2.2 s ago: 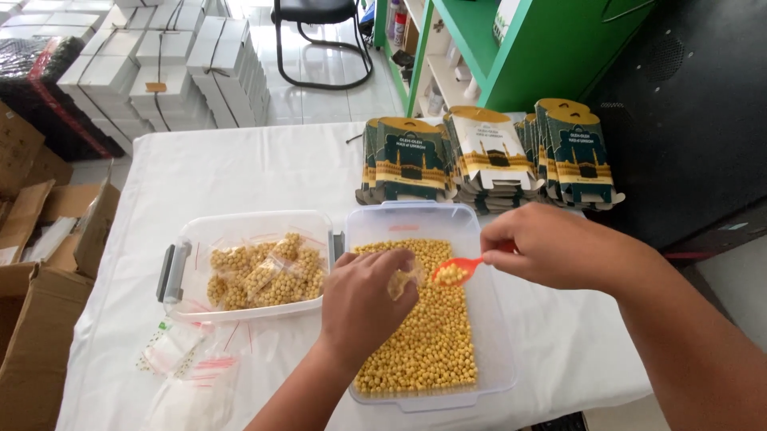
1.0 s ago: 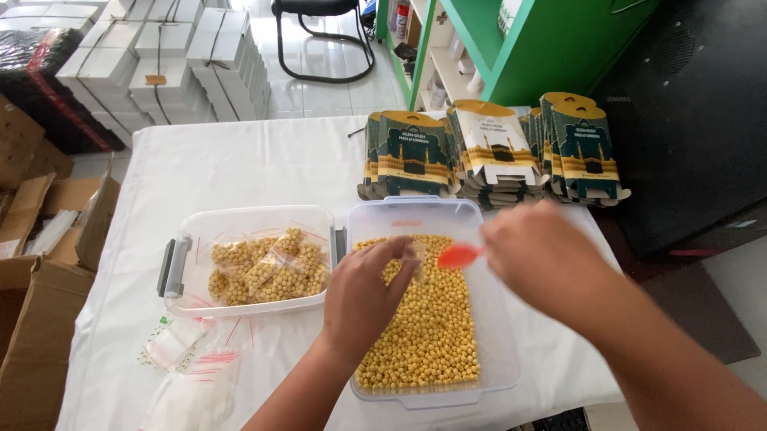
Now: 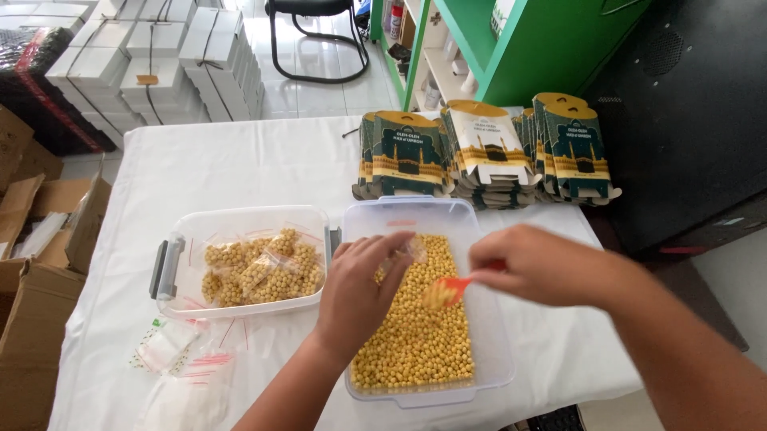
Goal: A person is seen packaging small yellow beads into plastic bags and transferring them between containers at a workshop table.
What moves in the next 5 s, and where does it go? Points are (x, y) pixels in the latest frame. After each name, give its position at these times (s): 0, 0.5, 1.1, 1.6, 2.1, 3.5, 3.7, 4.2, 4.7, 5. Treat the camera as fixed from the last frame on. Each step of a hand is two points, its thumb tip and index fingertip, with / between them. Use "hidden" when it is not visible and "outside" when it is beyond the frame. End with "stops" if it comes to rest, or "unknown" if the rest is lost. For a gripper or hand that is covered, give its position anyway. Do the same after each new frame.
red plastic spoon: (463, 283) (465, 242) (419, 322) (405, 325) stops
small clear zip bag: hidden hidden hidden hidden hidden hidden hidden hidden (273, 383) (407, 274)
left hand: (413, 256)/(414, 235) (422, 269)/(424, 248) (420, 275)/(406, 258) (412, 265)/(403, 247) (399, 259)/(401, 256) (221, 262)/(221, 259) (194, 330)/(183, 310) outside (268, 387)/(253, 376) (400, 268)/(404, 266)
right hand: (478, 275)/(474, 283) (476, 234)/(498, 246) (407, 330)/(436, 306) (422, 255)/(412, 260) (424, 256)/(420, 259) (403, 292)/(424, 290) (410, 291)/(424, 290) (417, 284)/(427, 279) (417, 271)/(420, 289) (432, 270)/(422, 247)

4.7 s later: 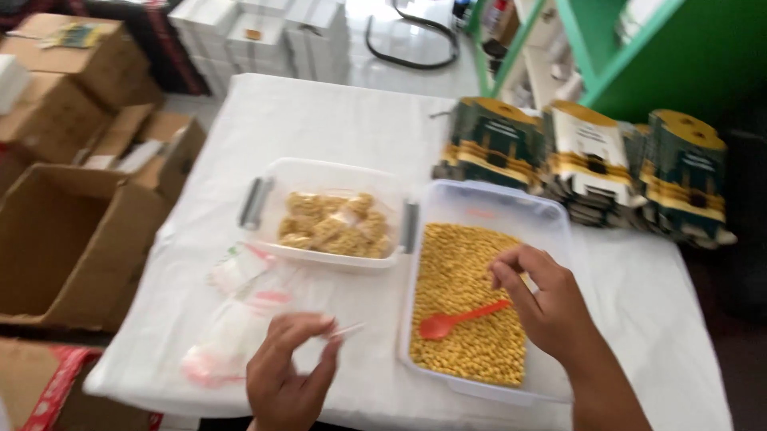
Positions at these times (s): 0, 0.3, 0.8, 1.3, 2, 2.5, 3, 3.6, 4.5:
small clear zip bag: (343, 335) (496, 266) (496, 259) (502, 254) (504, 266) (504, 282) (504, 279) (504, 282) (483, 248)
left hand: (337, 338)/(326, 323) (491, 257)/(496, 257) (495, 245)/(503, 240) (507, 264)/(497, 258) (503, 268)/(497, 268) (504, 285)/(531, 251) (519, 284)/(524, 259) (513, 287)/(522, 265) (495, 257)/(496, 228)
right hand: (499, 267)/(496, 286) (526, 268)/(516, 242) (504, 263)/(504, 277) (503, 260)/(505, 274) (509, 262)/(513, 280) (501, 263)/(503, 282) (506, 263)/(514, 287) (506, 270)/(508, 280) (480, 291)/(481, 275)

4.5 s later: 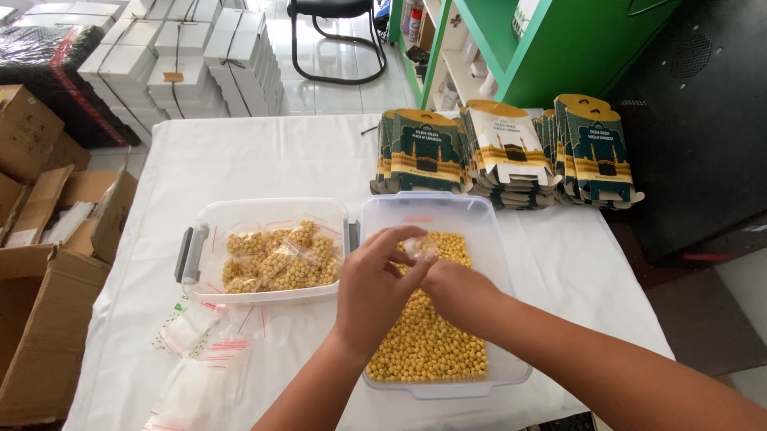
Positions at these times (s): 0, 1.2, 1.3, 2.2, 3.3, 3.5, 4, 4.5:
red plastic spoon: hidden (478, 258) (475, 257) (436, 332) (482, 273) (434, 316) (449, 315) (479, 258)
small clear zip bag: (416, 251) (429, 276) (428, 276) (422, 265) (425, 268) (418, 268) (424, 267) (428, 275)
left hand: (427, 258)/(423, 231) (437, 284)/(436, 260) (436, 284)/(433, 261) (432, 271)/(426, 253) (435, 275)/(425, 257) (432, 274)/(423, 256) (433, 274)/(421, 256) (438, 286)/(431, 259)
right hand: (430, 291)/(427, 275) (490, 252)/(497, 263) (489, 253)/(500, 261) (452, 326)/(443, 331) (501, 269)/(498, 272) (445, 312)/(446, 323) (464, 307)/(454, 315) (491, 250)/(491, 263)

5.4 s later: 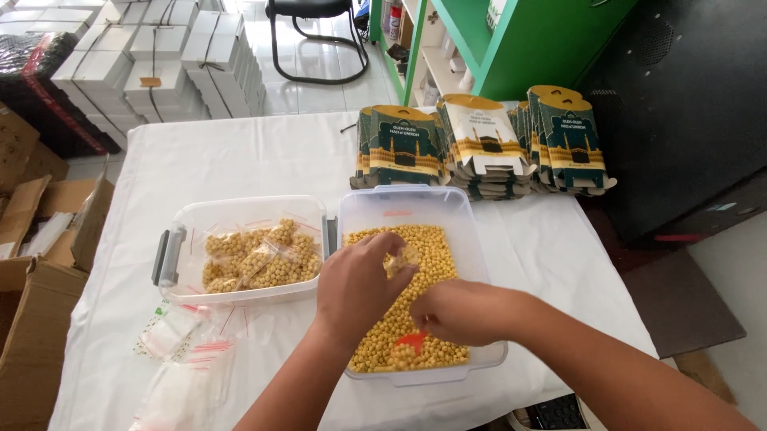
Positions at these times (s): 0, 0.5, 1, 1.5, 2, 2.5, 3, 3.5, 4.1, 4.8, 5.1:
red plastic spoon: (419, 336) (462, 249) (449, 269) (419, 323) stops
small clear zip bag: (399, 262) (401, 264) (394, 261) (408, 254) (408, 261) (412, 254) (413, 257) (412, 264) (407, 258) (338, 242) hidden
left hand: (408, 269)/(400, 250) (408, 272)/(402, 250) (407, 267)/(397, 249) (424, 266)/(404, 245) (405, 255)/(401, 249) (400, 249)/(403, 243) (400, 246)/(403, 245) (410, 253)/(411, 251) (394, 249)/(397, 245) (328, 231)/(323, 224) (175, 266)/(163, 234)
right hand: (430, 329)/(428, 335) (476, 241)/(472, 250) (473, 260)/(472, 270) (408, 268)/(415, 280) (410, 253)/(407, 264) (429, 245)/(422, 249) (428, 240)/(417, 243) (414, 253)/(410, 258) (425, 246)/(420, 256) (420, 250)/(428, 253) (412, 262)/(419, 269)

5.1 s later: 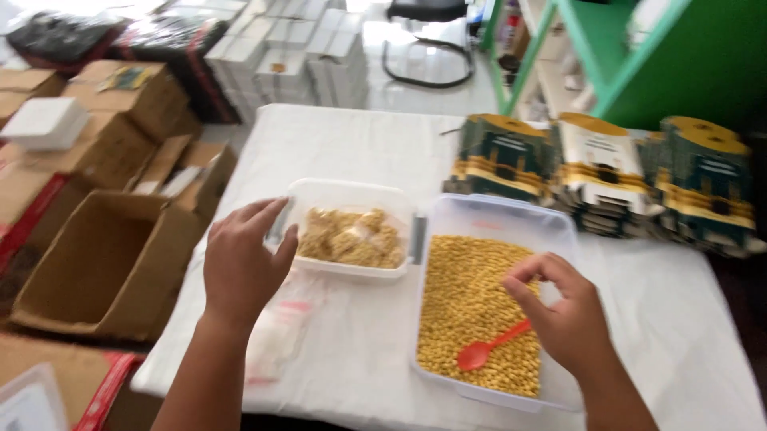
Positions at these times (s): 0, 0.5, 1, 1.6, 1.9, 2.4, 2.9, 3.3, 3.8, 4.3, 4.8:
small clear zip bag: hidden hidden (253, 364) (500, 291) (500, 275) (515, 270) (507, 278) (513, 286) (510, 293) (503, 286) (528, 295)
left hand: (290, 229)/(286, 201) (263, 398)/(268, 375) (248, 366)/(254, 358) (507, 272)/(523, 234) (494, 260)/(513, 239) (518, 283)/(505, 283) (501, 276)/(497, 289) (509, 290)/(498, 298) (509, 303)/(532, 276) (521, 292)/(515, 268) (522, 303)/(532, 289)
right hand: (505, 279)/(510, 289) (515, 278)/(522, 292) (508, 284)/(514, 295) (506, 276)/(503, 272) (511, 274)/(503, 277) (504, 274)/(515, 296) (506, 280)/(513, 302) (502, 282)/(500, 281) (510, 284)/(515, 293) (506, 274)/(523, 294) (509, 283)/(533, 298)

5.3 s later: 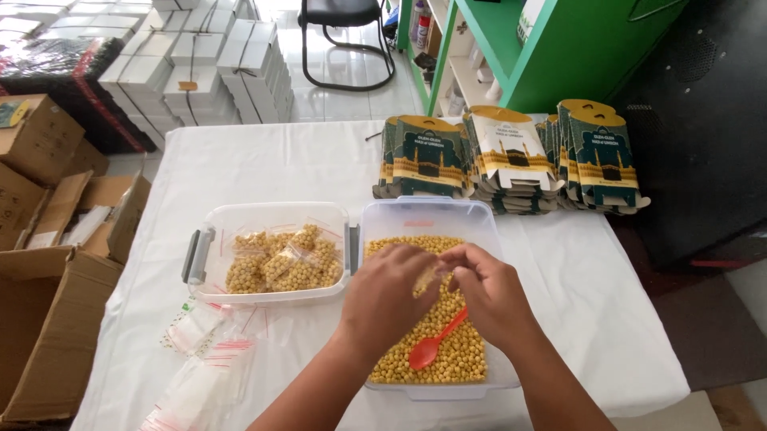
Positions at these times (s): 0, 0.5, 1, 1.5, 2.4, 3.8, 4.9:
red plastic spoon: (439, 339) (435, 356) (429, 333) (467, 294) (425, 314) (482, 268) (494, 264)
small clear zip bag: (430, 277) (417, 259) (414, 260) (415, 262) (422, 261) (424, 270) (424, 271)
left hand: (440, 283)/(439, 264) (431, 258)/(418, 242) (433, 262)/(418, 246) (433, 266)/(419, 243) (432, 267)/(422, 246) (434, 277)/(423, 255) (435, 277)/(425, 250)
right hand: (455, 266)/(439, 266) (449, 337)/(452, 341) (440, 325)/(447, 331) (476, 283)/(470, 291) (435, 304)/(443, 313) (497, 262)/(514, 275) (501, 262)/(525, 275)

